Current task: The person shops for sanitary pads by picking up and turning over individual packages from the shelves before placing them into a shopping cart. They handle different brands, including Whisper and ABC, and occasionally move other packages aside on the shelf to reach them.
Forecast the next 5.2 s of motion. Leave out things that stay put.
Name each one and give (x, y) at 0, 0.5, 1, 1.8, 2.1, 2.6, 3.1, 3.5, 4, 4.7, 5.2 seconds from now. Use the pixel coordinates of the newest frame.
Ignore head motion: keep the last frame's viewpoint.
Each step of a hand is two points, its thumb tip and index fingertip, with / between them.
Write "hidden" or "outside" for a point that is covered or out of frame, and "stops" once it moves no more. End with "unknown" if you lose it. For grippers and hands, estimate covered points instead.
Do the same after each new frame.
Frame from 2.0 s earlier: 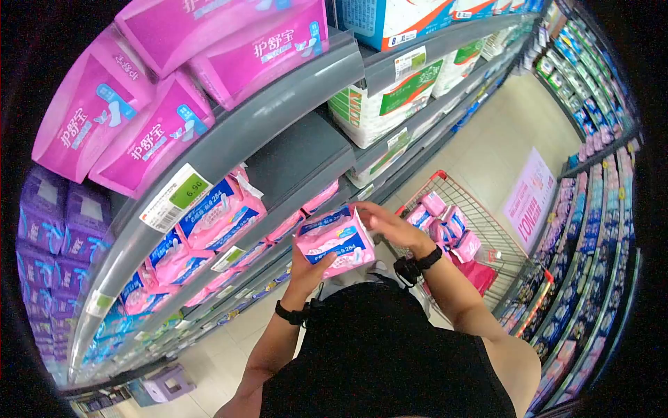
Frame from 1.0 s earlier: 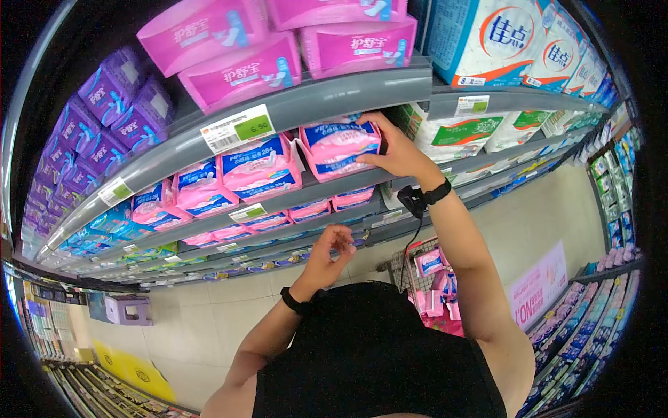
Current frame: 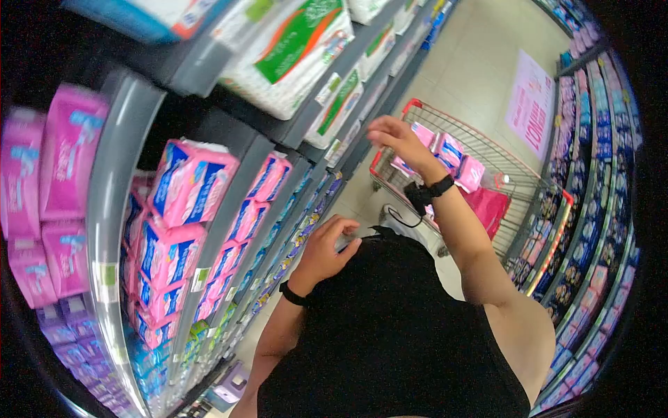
pink and blue sanitary pad pack: (449, 152) (449, 152) (449, 152) (441, 146) (436, 128) (375, 226) (298, 221) (313, 154) (229, 135) (189, 141) hidden
left hand: (358, 240)/(355, 226) (414, 225)/(413, 213) (421, 217)/(419, 205) (401, 233)/(395, 223) (386, 234)/(382, 217) (365, 229)/(347, 183) (307, 239)/(274, 207) (255, 251)/(214, 233) (215, 195)/(167, 173) (218, 208)/(168, 188) unknown
right hand: (373, 139)/(370, 132) (441, 183)/(439, 186) (434, 155)/(432, 155) (433, 139)/(429, 141) (451, 148)/(450, 153) (382, 184)/(387, 192) (320, 185)/(314, 170) (335, 178)/(338, 124) (257, 164)/(277, 109) (205, 123)/(179, 106) (193, 146)/(174, 133)

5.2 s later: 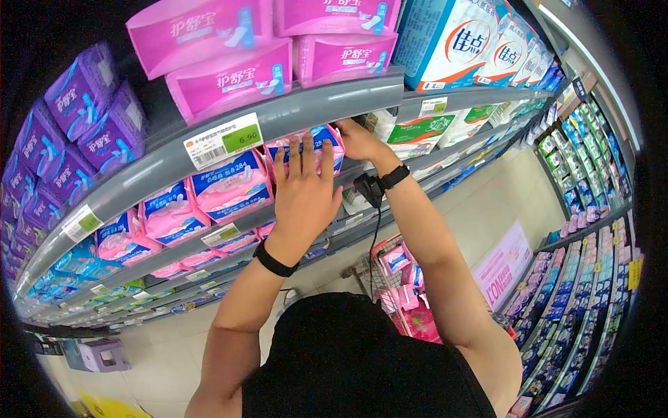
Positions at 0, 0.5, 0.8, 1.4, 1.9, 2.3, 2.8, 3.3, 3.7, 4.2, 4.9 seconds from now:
pink and blue sanitary pad pack: (438, 292) (438, 292) (438, 292) (438, 292) (438, 292) (438, 292) (438, 292) (438, 292) (430, 293) (439, 287) (384, 258)
right hand: (324, 137)/(315, 116) (359, 153)/(363, 120) (375, 168)/(391, 131) (380, 131)/(421, 109) (394, 134)/(424, 111) (403, 149)/(434, 122) (415, 271)/(415, 269) (428, 295)/(435, 300) (425, 297)/(423, 305) (434, 295)/(437, 300) (418, 246)/(419, 244)

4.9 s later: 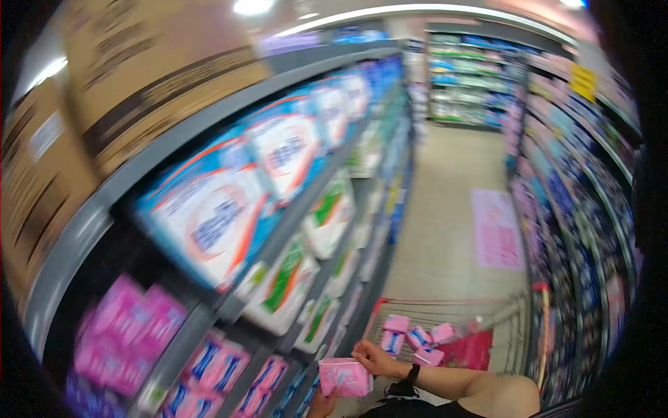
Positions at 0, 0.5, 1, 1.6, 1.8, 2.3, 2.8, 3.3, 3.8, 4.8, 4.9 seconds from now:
pink and blue sanitary pad pack: (344, 377) (292, 403) (269, 414) (285, 413) (283, 406) (301, 408) (282, 353) (235, 339) hidden hidden hidden
left hand: (338, 389)/(331, 379) outside outside outside/(237, 405) outside/(245, 400) outside/(277, 399) (243, 377)/(218, 360) (243, 358)/(203, 342) (236, 363)/(201, 346) stops
right hand: (356, 356)/(357, 352) (296, 384)/(294, 380) outside/(257, 390) outside/(281, 383) (303, 416)/(291, 371) (322, 416)/(284, 382) (289, 361)/(288, 339) (232, 349)/(226, 327) (207, 321)/(207, 301) (192, 313)/(184, 298) (192, 311)/(183, 296)

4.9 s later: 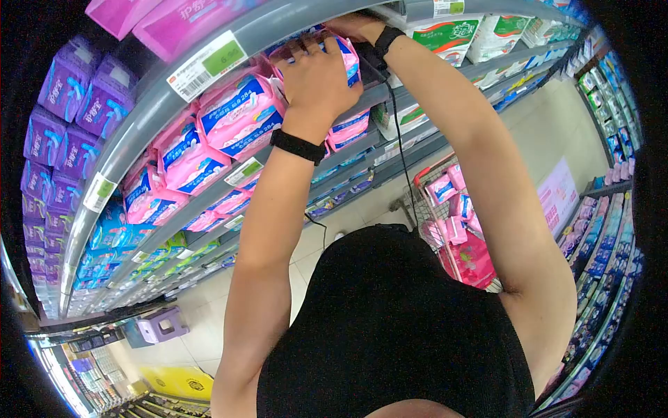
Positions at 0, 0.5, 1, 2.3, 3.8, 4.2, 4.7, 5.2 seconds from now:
pink and blue sanitary pad pack: (476, 227) (476, 227) (476, 227) (458, 229) (310, 292) (287, 283) (295, 281) (292, 281)
left hand: (352, 85)/(323, 41) (360, 82)/(326, 34) (386, 81)/(374, 53) (428, 223)/(424, 220) (311, 297)/(292, 265) (285, 288)/(274, 267) (300, 294)/(283, 268) (288, 283)/(277, 259)
right hand: (305, 20)/(301, 3) (381, 76)/(369, 62) (463, 215)/(464, 212) (457, 229)/(448, 236) (322, 283)/(322, 261) (305, 294)/(297, 266) (309, 276)/(303, 262) (311, 285)/(304, 249)

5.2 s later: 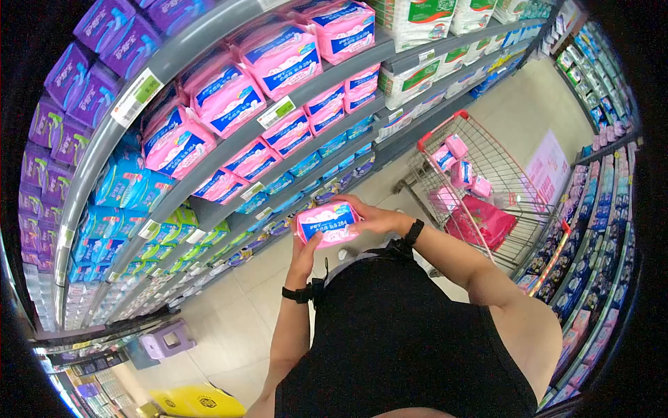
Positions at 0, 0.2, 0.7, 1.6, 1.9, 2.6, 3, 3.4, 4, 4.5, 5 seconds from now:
pink and blue sanitary pad pack: (328, 225) (332, 221) (309, 210) (224, 179) (186, 139) (170, 111) (167, 124) (159, 132) (162, 139) stops
left hand: (321, 232)/(305, 213) (335, 245)/(296, 210) (309, 244)/(268, 211) (220, 248)/(163, 224) (167, 202)/(129, 193) (148, 161)/(115, 153) (172, 152)/(122, 154) (177, 149)/(128, 150) (364, 202)/(363, 198) (439, 169)/(439, 165) (462, 170)/(462, 167)
right hand: (347, 227)/(334, 196) (346, 209)/(334, 196) (324, 228)/(301, 164) (206, 181)/(215, 164) (167, 133)/(178, 135) (169, 116)/(157, 83) (178, 121)/(157, 90) (172, 144)/(141, 108) (385, 212)/(379, 202) (437, 186)/(436, 177) (465, 187)/(469, 186)

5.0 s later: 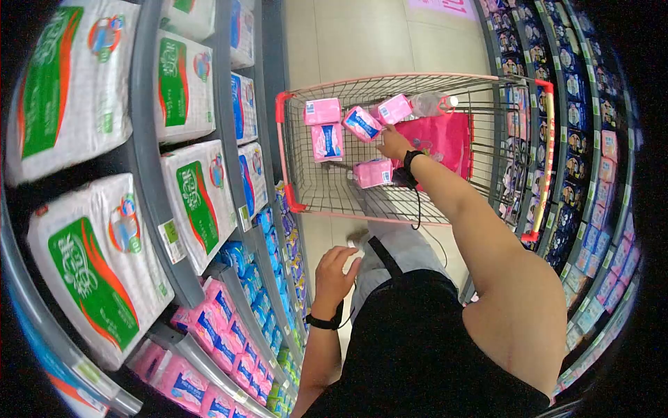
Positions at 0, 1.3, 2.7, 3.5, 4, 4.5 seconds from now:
pink and blue sanitary pad pack: (391, 110) (321, 157) (298, 415) outside outside outside
left hand: (359, 260)/(355, 252) (338, 304)/(331, 294) outside/(286, 407) outside outside (328, 417)/outside
right hand: (379, 147)/(381, 135) (349, 170)/(343, 168) outside/(275, 416) outside outside outside

